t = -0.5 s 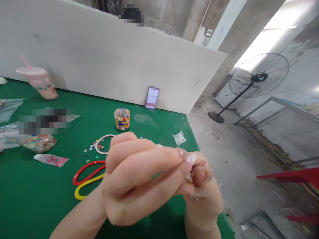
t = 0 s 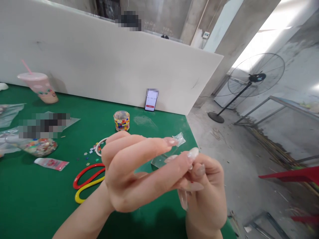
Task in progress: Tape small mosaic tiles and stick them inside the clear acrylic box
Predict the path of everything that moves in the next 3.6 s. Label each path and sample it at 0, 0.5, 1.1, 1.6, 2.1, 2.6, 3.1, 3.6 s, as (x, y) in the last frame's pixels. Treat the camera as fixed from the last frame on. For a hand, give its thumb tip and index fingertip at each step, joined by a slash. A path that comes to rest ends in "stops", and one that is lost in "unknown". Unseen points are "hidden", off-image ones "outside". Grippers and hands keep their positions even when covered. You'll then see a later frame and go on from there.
small pale star-shaped mosaic tile: hidden hidden (181, 155) (172, 149) (173, 148) (177, 150) (178, 150) (182, 164)
left hand: (176, 167)/(184, 157) (178, 166)/(185, 160) (148, 161)/(155, 151) (160, 156)/(170, 155) (157, 159)/(167, 165) (158, 161)/(171, 171) (163, 160)/(174, 165) (171, 167)/(177, 186)
right hand: (194, 162)/(176, 168) (171, 166)/(165, 180) (182, 146)/(170, 157) (172, 144)/(160, 148) (175, 144)/(160, 140) (176, 141)/(166, 150) (180, 140)/(169, 148) (184, 149)/(175, 140)

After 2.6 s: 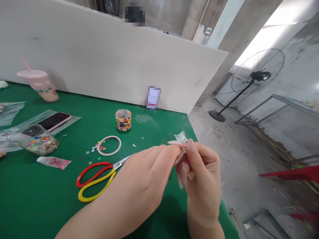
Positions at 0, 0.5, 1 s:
small pale star-shaped mosaic tile: (184, 151) (185, 150) (191, 165)
left hand: (164, 162)/(178, 173) (169, 161)/(181, 166) (179, 168)/(185, 188)
right hand: (184, 142)/(173, 151) (188, 141)/(177, 149) (193, 150)/(184, 141)

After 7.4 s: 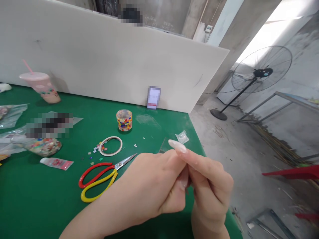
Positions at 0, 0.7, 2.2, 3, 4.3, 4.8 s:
small pale star-shaped mosaic tile: (187, 165) (184, 166) (184, 167) (181, 164) (188, 158) hidden
left hand: (171, 172)/(182, 179) (176, 169)/(175, 180) (182, 162)/(169, 173) (186, 166)/(178, 172) (171, 161)/(164, 162) (175, 161)/(192, 153)
right hand: (186, 162)/(174, 153) (188, 156)/(178, 143) (184, 151)/(175, 134) (184, 153)/(166, 149) (192, 152)/(180, 162) (192, 154)/(184, 164)

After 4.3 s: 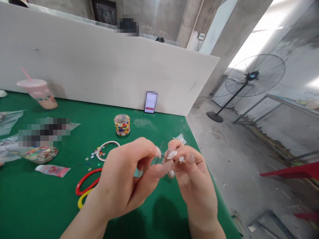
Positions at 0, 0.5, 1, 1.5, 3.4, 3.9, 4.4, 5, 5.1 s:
small pale star-shaped mosaic tile: (182, 159) hidden hidden hidden (181, 185) (178, 185) (178, 189) (189, 185) (192, 184)
left hand: (166, 162)/(161, 163) (171, 162)/(186, 154) (169, 163)/(187, 153) (160, 164)/(184, 158) (155, 195)/(169, 194) (156, 193)/(169, 190) (171, 198)/(167, 197) (141, 187)/(151, 213) (142, 183)/(147, 207)
right hand: (185, 153)/(175, 163) (186, 156)/(179, 165) (186, 152)/(176, 175) (189, 159)/(181, 166) (184, 190)/(184, 166) unknown

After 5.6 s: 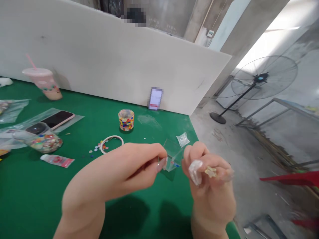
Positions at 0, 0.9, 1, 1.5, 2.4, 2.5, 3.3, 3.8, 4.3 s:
small pale star-shaped mosaic tile: (211, 172) (215, 154) (213, 156) (202, 157) (195, 143) (197, 143) (185, 161) (186, 167) (168, 150)
left hand: (154, 159)/(155, 174) (145, 139)/(141, 137) (143, 140)/(141, 138) (142, 143)/(140, 141) (164, 124)/(161, 103) (189, 160)/(184, 116) (181, 158)/(184, 158) (191, 162)/(187, 166) (170, 151)/(171, 151)
right hand: (213, 171)/(195, 173) (218, 151)/(205, 152) (215, 153)/(205, 152) (204, 154)/(198, 155) (196, 134)/(182, 142) (201, 136)/(185, 143) (187, 152)/(180, 174) (183, 159)/(164, 165) (209, 169)/(232, 120)

